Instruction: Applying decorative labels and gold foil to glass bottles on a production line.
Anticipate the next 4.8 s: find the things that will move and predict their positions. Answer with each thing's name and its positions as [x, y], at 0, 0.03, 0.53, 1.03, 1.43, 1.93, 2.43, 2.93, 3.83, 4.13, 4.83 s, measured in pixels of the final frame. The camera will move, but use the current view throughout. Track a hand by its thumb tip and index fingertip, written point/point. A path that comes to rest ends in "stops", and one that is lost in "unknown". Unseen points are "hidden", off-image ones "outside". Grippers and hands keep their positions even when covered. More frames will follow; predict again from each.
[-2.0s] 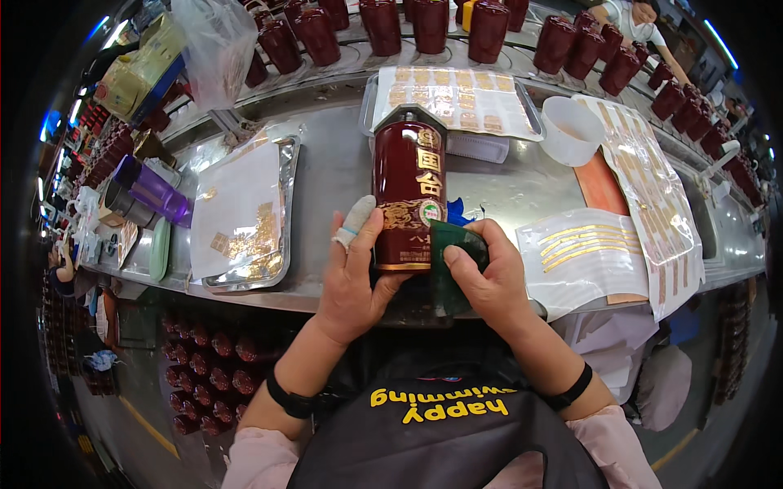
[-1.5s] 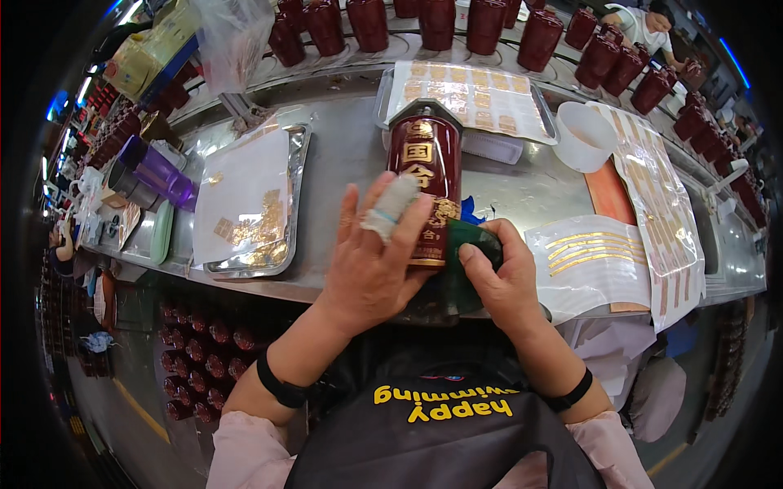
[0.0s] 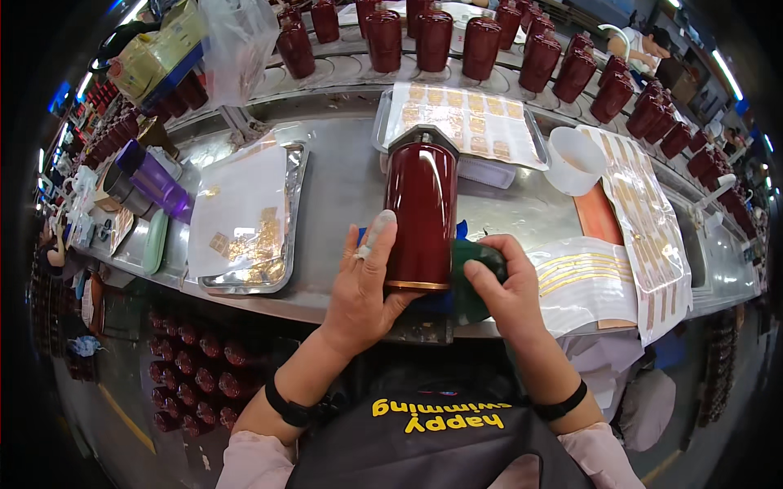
green squeegee: [475, 276] [478, 276] [482, 273] [458, 298] [465, 304] [472, 281] [450, 268] [461, 274] [513, 265] stops
left hand: [421, 291]/[399, 225] [420, 291]/[396, 225] [418, 292]/[397, 230] [411, 294]/[378, 230] [405, 296]/[373, 234] [422, 298]/[387, 231] [413, 301]/[377, 236] [410, 291]/[383, 232] [242, 229]/[248, 211] [221, 222]/[216, 217] [210, 209]/[199, 195]
right hand: [469, 263]/[478, 246] [471, 264]/[479, 248] [472, 269]/[483, 250] [466, 312]/[463, 291] [459, 317]/[464, 293] [458, 296]/[462, 272] [451, 289]/[453, 268] [457, 278]/[460, 256] [513, 249]/[519, 247] [513, 250]/[519, 246] [507, 257]/[515, 252]

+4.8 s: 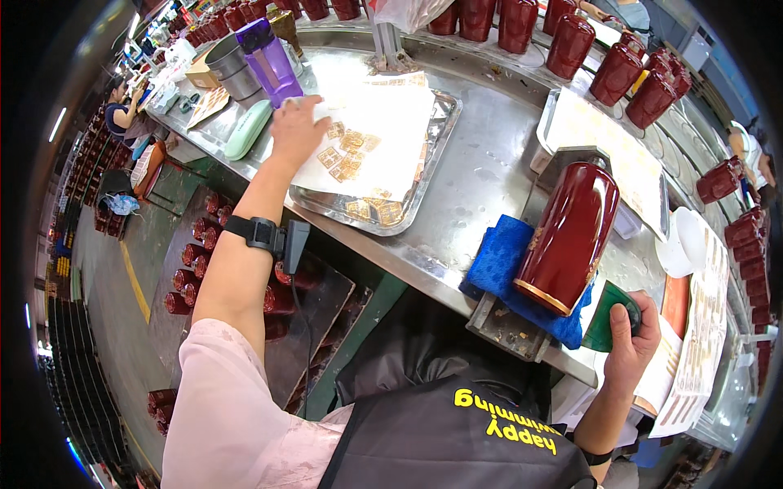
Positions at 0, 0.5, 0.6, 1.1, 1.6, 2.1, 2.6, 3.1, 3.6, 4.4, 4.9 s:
green squeegee: [609, 317] [602, 314] [602, 314] [599, 313] hidden hidden hidden [443, 196] [409, 181] [364, 162] [373, 159]
square gold decal: hidden hidden hidden hidden hidden [456, 205] [423, 214] [373, 195] [291, 166] [327, 156] [350, 162]
left hand: [325, 119]/[317, 101] [331, 136]/[343, 127] [333, 135]/[341, 128] [331, 129]/[334, 126] [354, 120]/[374, 107] [418, 184]/[479, 174] [414, 188]/[469, 146] [352, 171]/[380, 117] [285, 162]/[288, 116] [309, 147]/[313, 110] [335, 160]/[342, 160]
right hand: [615, 308]/[620, 306] [605, 302]/[612, 303] [603, 303]/[610, 303] [600, 302]/[608, 303] [594, 274]/[584, 253] [454, 216]/[460, 159] [444, 224]/[461, 212] [408, 209]/[419, 197] [375, 152]/[387, 157] [335, 178]/[343, 168] [356, 185]/[361, 172]

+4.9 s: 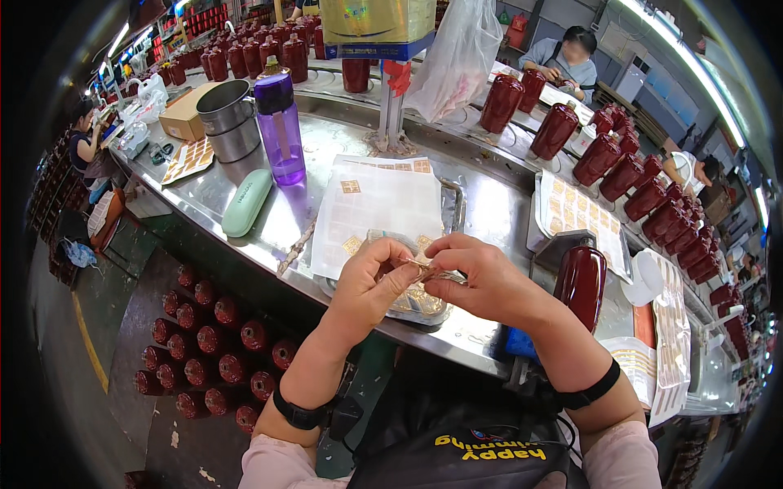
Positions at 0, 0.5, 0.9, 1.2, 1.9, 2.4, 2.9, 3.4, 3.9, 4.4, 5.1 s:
dark red glass bottle with gold lettering: [580, 289] [580, 289] [580, 289] [580, 289] [580, 289] [580, 289] [580, 289] [580, 289] [580, 289] [573, 300] [562, 303]
green squeegee: [449, 269] [460, 268] [471, 266] [471, 266] [511, 248] [554, 249] [630, 290] [644, 317] [636, 304] [623, 302] hidden
square gold decal: [423, 270] [424, 278] [430, 280] [432, 277] [465, 241] [521, 222] [611, 263] [638, 290] [609, 290] [596, 292] [578, 289]
square gold decal: hidden hidden hidden hidden [458, 278] [462, 271] [405, 239] [369, 220] stops
left hand: [415, 270]/[412, 267] [417, 277]/[417, 268] [419, 283]/[416, 274] [426, 281]/[423, 274] [459, 281]/[461, 276] [459, 275]/[457, 276] [372, 230]/[365, 223] [363, 215]/[349, 210] [521, 312]/[533, 248] [537, 356]/[556, 286] [575, 282]/[550, 252]
right hand: [430, 292]/[430, 278] [440, 305]/[428, 259] [439, 290]/[445, 277] [440, 289]/[449, 275] [476, 252]/[484, 246] [527, 235]/[534, 235] [616, 277]/[622, 274] [641, 302]/[644, 302] [613, 299]/[620, 295] [604, 300]/[609, 297] [584, 320]/[599, 291]

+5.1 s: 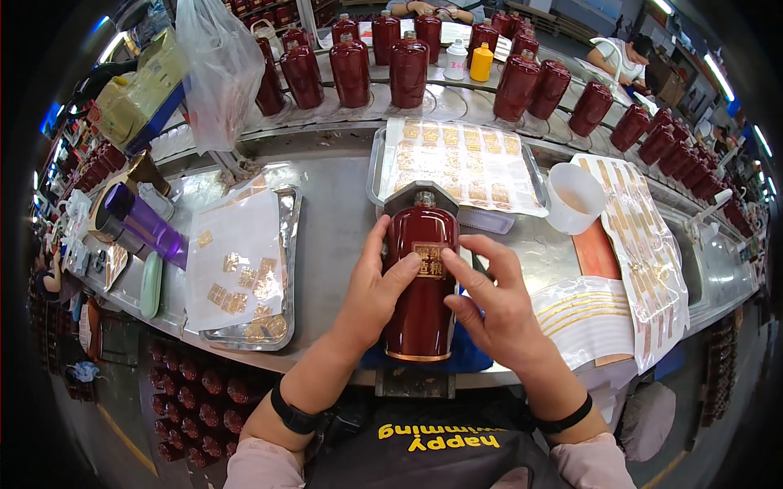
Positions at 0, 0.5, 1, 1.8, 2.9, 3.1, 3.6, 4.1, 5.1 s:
dark red glass bottle with gold lettering: [421, 281] [417, 279] [407, 274] [395, 268] [383, 262] [384, 262] [385, 259] [383, 262] [377, 260]
green squeegee: hidden hidden hidden [432, 310] [418, 301] [421, 300] [420, 295] [425, 249] [406, 271]
square gold decal: [428, 260] [424, 258] [414, 253] [403, 248] [390, 241] [392, 239] [392, 233] [388, 238] [380, 237]
left hand: [413, 255]/[393, 221] [408, 250]/[391, 220] [400, 246]/[385, 218] [393, 244]/[378, 214] [384, 242]/[366, 207] [386, 241]/[367, 206] [386, 235]/[367, 206] [381, 241]/[362, 212] [365, 235]/[359, 211]
right hand: [450, 300]/[449, 258] [441, 300]/[443, 252] [443, 287]/[447, 242] [430, 281]/[436, 281] [415, 275]/[423, 273] [416, 274]/[423, 272] [417, 266]/[426, 264] [413, 235]/[418, 214] [405, 283]/[405, 262]

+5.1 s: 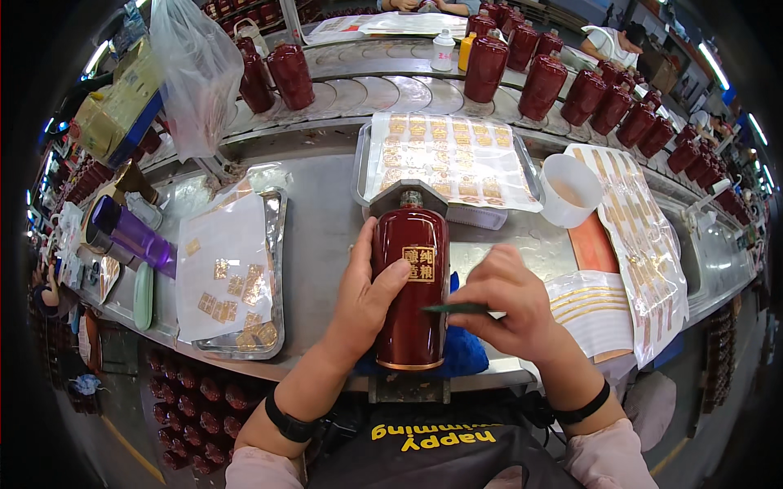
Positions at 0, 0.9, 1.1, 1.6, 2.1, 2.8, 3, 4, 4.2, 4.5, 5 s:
dark red glass bottle with gold lettering: [411, 286] [414, 282] [398, 286] [398, 286] [398, 286] [398, 286] [398, 286] [398, 286] [398, 286] [349, 273] [344, 268]
green squeegee: [455, 308] [428, 208] [485, 248] [737, 373] [691, 340] [701, 323] [704, 321] [653, 357] [406, 251] [367, 235] [399, 238]
square gold decal: [418, 264] [420, 259] [403, 260] [403, 260] [403, 260] [403, 260] [403, 260] [403, 260] [403, 260] [354, 253] [347, 249]
left hand: [400, 262]/[383, 224] [389, 327]/[360, 257] [283, 324]/[322, 234] outside/[506, 328] [219, 468]/[492, 311] [192, 423]/[456, 284] [188, 426]/[440, 297] [318, 449]/[407, 265] [338, 329]/[317, 266] [347, 329]/[329, 275] [340, 302]/[336, 254]
right hand: [452, 320]/[456, 300] [410, 248]/[418, 228] [478, 227]/[479, 218] [626, 366]/[617, 294] [627, 389]/[615, 326] [661, 371]/[634, 315] [672, 356]/[643, 300] [723, 367]/[685, 292] [395, 249]/[398, 225] [358, 241]/[359, 217] [387, 234]/[398, 224]

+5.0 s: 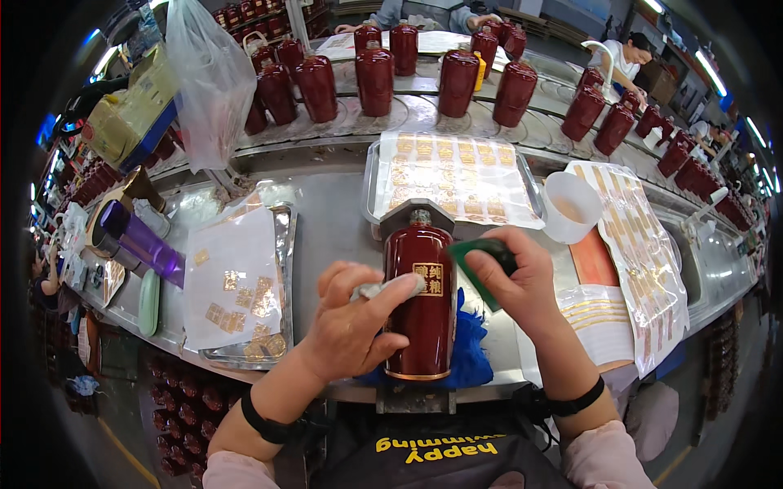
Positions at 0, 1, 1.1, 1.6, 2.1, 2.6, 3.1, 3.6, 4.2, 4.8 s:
dark red glass bottle with gold lettering: [418, 300] [395, 306] [375, 310] [203, 484] [234, 485] [234, 487] hidden hidden hidden hidden
green squeegee: [480, 265] [482, 323] [483, 327] [502, 284] [451, 266] [418, 143] hidden hidden [442, 285] hidden
square gold decal: [428, 279] [400, 282] [376, 291] outside hidden hidden hidden hidden hidden hidden
plain dark red glass bottle: hidden hidden hidden hidden hidden hidden [428, 80] [425, 64] [374, 329] [375, 288]
left hand: [413, 341]/[408, 282] [383, 212]/[388, 223] [342, 217]/[352, 229] [156, 478]/[156, 468] [213, 488]/outside outside [162, 428]/[141, 432] [180, 374]/[158, 355] [350, 277]/[386, 264] [356, 234]/[392, 234]
right hand: [468, 259]/[477, 248] [469, 321]/[477, 304] [471, 321]/[477, 305] [511, 265]/[499, 239] [448, 248]/[438, 216] [409, 119]/[386, 101] [384, 39]/[374, 29] [436, 33]/[446, 28] [400, 220]/[394, 219] [487, 180]/[467, 166]

